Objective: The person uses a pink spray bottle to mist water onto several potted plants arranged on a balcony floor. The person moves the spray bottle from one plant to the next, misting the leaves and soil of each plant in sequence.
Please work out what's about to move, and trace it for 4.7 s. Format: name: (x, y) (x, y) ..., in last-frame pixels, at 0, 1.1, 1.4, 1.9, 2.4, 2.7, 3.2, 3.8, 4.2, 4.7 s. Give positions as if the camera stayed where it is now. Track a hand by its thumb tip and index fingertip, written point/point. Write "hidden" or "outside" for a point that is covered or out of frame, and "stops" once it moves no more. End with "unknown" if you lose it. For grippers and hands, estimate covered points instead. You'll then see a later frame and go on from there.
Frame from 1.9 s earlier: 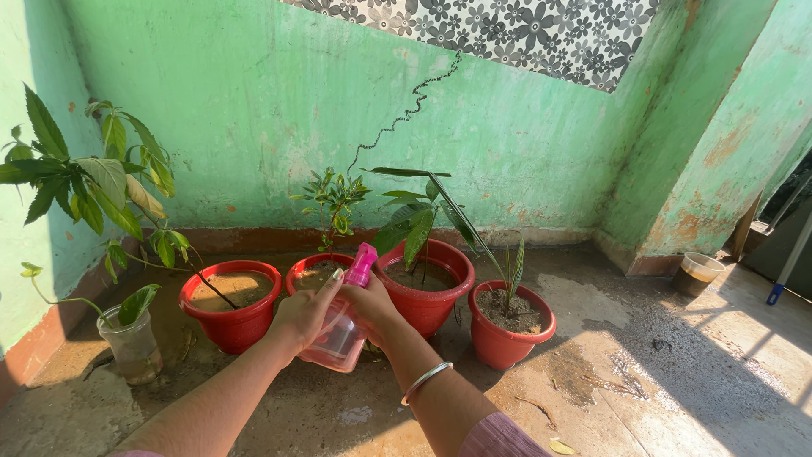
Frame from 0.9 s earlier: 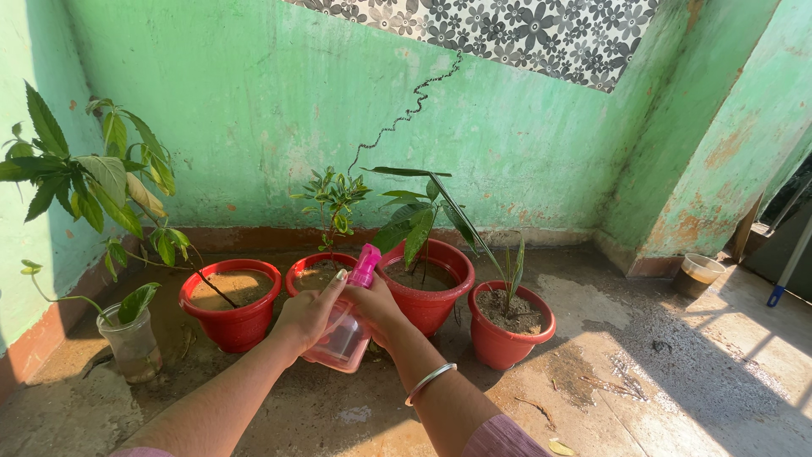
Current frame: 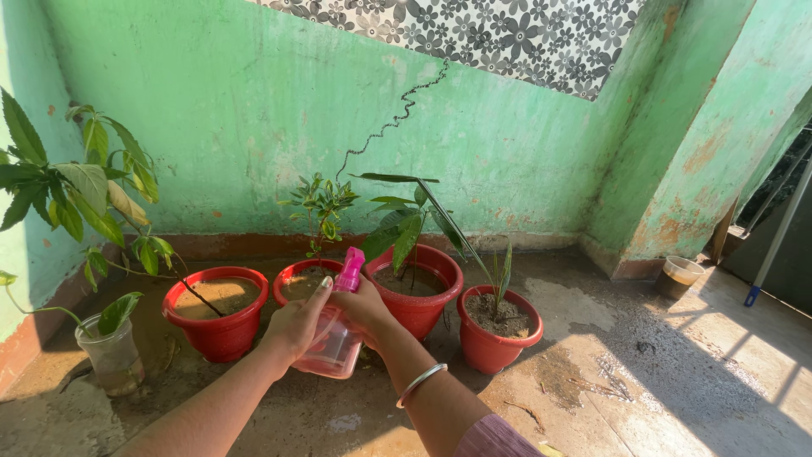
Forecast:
pink spray bottle: (336, 322) (324, 315) (321, 310) (322, 314) stops
left hand: (326, 281)/(334, 312) (302, 275)/(316, 299) (297, 272)/(309, 298) (300, 279)/(310, 302) (303, 279)/(315, 303) (304, 279)/(317, 306) stops
right hand: (320, 294)/(331, 281) (299, 301)/(310, 272) (295, 300)/(307, 271) (297, 302)/(310, 269) stops

